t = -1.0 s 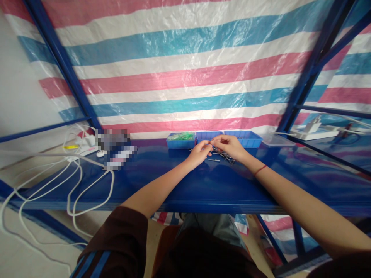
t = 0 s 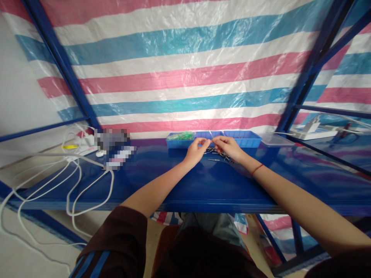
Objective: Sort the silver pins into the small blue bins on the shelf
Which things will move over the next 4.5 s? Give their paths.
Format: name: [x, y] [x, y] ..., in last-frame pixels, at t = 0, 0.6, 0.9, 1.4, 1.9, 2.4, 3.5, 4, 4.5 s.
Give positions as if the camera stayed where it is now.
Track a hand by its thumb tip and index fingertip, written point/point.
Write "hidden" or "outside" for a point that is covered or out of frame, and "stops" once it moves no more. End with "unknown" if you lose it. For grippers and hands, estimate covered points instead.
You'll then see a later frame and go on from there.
silver pin: [212, 136] [224, 134] hidden hidden hidden hidden hidden hidden hidden
silver pin: [214, 160] [213, 160] [209, 149] [209, 146] [210, 145] [211, 142] hidden hidden hidden
left hand: [209, 142]/[208, 142] [211, 157]/[212, 160] [208, 146]/[209, 148] [209, 143]/[209, 144] [211, 144]/[211, 144] [208, 144]/[209, 142] [203, 149]/[204, 152] [206, 144]/[209, 148] [212, 148]/[212, 149]
right hand: [213, 140]/[213, 144] [227, 134]/[227, 139] [212, 150]/[210, 152] [209, 149]/[210, 151] [208, 149]/[210, 151] [212, 142]/[213, 141] [220, 141]/[217, 140] [209, 142]/[209, 142] [208, 145]/[208, 146]

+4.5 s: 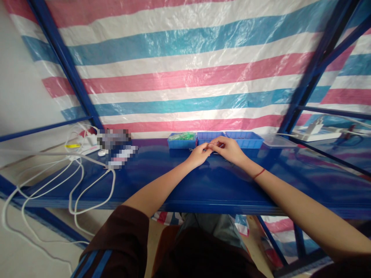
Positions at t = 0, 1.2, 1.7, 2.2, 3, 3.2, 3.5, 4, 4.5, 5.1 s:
silver pin: [209, 145] [241, 132] hidden hidden hidden hidden hidden hidden hidden hidden
pile of silver pins: [222, 154] [222, 154] [213, 151] [209, 154] [218, 156] [218, 156] [218, 156] [208, 154] stops
left hand: [213, 148]/[214, 150] [210, 153]/[212, 149] [208, 156]/[208, 148] [209, 158]/[209, 149] [210, 158]/[211, 153] [210, 157]/[211, 154] [209, 157]/[209, 151] [207, 156]/[209, 153] [208, 156]/[208, 156] [207, 154]/[206, 156]
right hand: [210, 145]/[210, 146] [237, 133]/[238, 135] [212, 154]/[221, 150] [211, 154]/[211, 151] [218, 143]/[214, 140] [218, 143]/[213, 141] [218, 145]/[214, 142] [214, 154]/[212, 157] stops

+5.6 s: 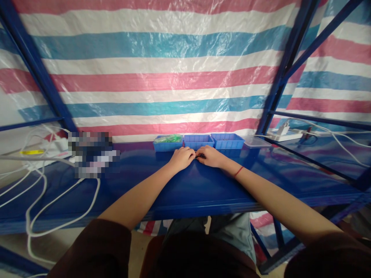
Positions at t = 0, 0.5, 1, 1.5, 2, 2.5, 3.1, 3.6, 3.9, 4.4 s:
silver pin: hidden hidden [197, 150] [195, 148] [216, 133] hidden hidden hidden hidden hidden
silver pin: hidden hidden hidden hidden hidden hidden [197, 148] [197, 147] [197, 146] [210, 134]
pile of silver pins: [195, 156] [195, 157] [208, 158] stops
left hand: [194, 155]/[194, 158] [189, 156]/[194, 156] [195, 157]/[197, 154] [198, 152]/[197, 154] [196, 156]/[197, 153] [197, 157]/[196, 159] [197, 150]/[196, 148] [196, 145]/[195, 145] [195, 144]/[195, 145] [198, 154]/[200, 151]
right hand: [200, 158]/[196, 158] [199, 158]/[196, 159] [198, 151]/[197, 152] [197, 149]/[196, 150] [218, 134]/[218, 140] [207, 147]/[205, 150] [197, 148]/[197, 151] [196, 149]/[197, 153] [196, 149]/[198, 152] [213, 134]/[213, 136]

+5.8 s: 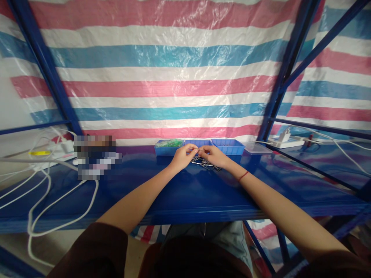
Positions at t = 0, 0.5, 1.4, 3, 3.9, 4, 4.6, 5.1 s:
silver pin: [199, 150] [207, 141] hidden hidden hidden hidden hidden hidden
silver pin: hidden [196, 162] [198, 151] [226, 140] hidden hidden hidden hidden
left hand: [196, 151]/[198, 149] [195, 154]/[196, 154] [195, 152]/[195, 155] [199, 165]/[199, 165] [199, 155]/[199, 155] [199, 155]/[198, 155] [202, 156]/[198, 144] [203, 168]/[205, 168]
right hand: [199, 153]/[197, 156] [210, 141]/[208, 143] [199, 151]/[199, 152] [225, 140]/[224, 143] [199, 151]/[200, 152] [199, 150]/[199, 152] [202, 149]/[203, 152] [226, 141]/[225, 143]

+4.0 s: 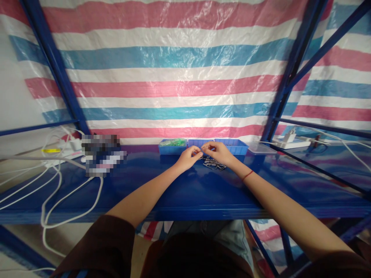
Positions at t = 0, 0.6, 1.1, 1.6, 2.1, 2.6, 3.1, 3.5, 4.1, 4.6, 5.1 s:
silver pin: hidden hidden hidden [201, 149] [203, 148] [202, 148] [203, 150] [219, 140] hidden hidden hidden
left hand: [202, 154]/[201, 154] [205, 155]/[201, 143] [206, 167]/[208, 167] [199, 150]/[200, 151] [201, 150]/[202, 151] [201, 152]/[200, 150] [201, 151]/[201, 149] [207, 166]/[209, 161] [203, 161]/[202, 164] [202, 154]/[201, 152] [201, 151]/[201, 151]
right hand: [202, 149]/[202, 151] [206, 148]/[206, 151] [229, 140]/[228, 143] [204, 151]/[202, 151] [204, 148]/[203, 148] [204, 149]/[203, 148] [204, 154]/[202, 155] [218, 139]/[220, 144] [209, 149]/[212, 154] [202, 157]/[200, 159] [203, 154]/[203, 155]

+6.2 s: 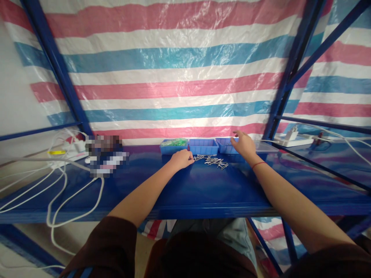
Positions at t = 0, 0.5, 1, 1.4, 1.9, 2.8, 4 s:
left hand: [193, 161]/[192, 161] [192, 159]/[193, 160] [194, 149]/[198, 149] [197, 150]/[201, 149] [205, 153]/[205, 157] [201, 151]/[200, 147] [197, 159]/[201, 159]
right hand: [232, 139]/[233, 133] [204, 153]/[201, 151] [197, 161]/[198, 161] [203, 147]/[203, 149] [203, 151]/[203, 150] [206, 148]/[206, 152] [208, 156]/[206, 158]

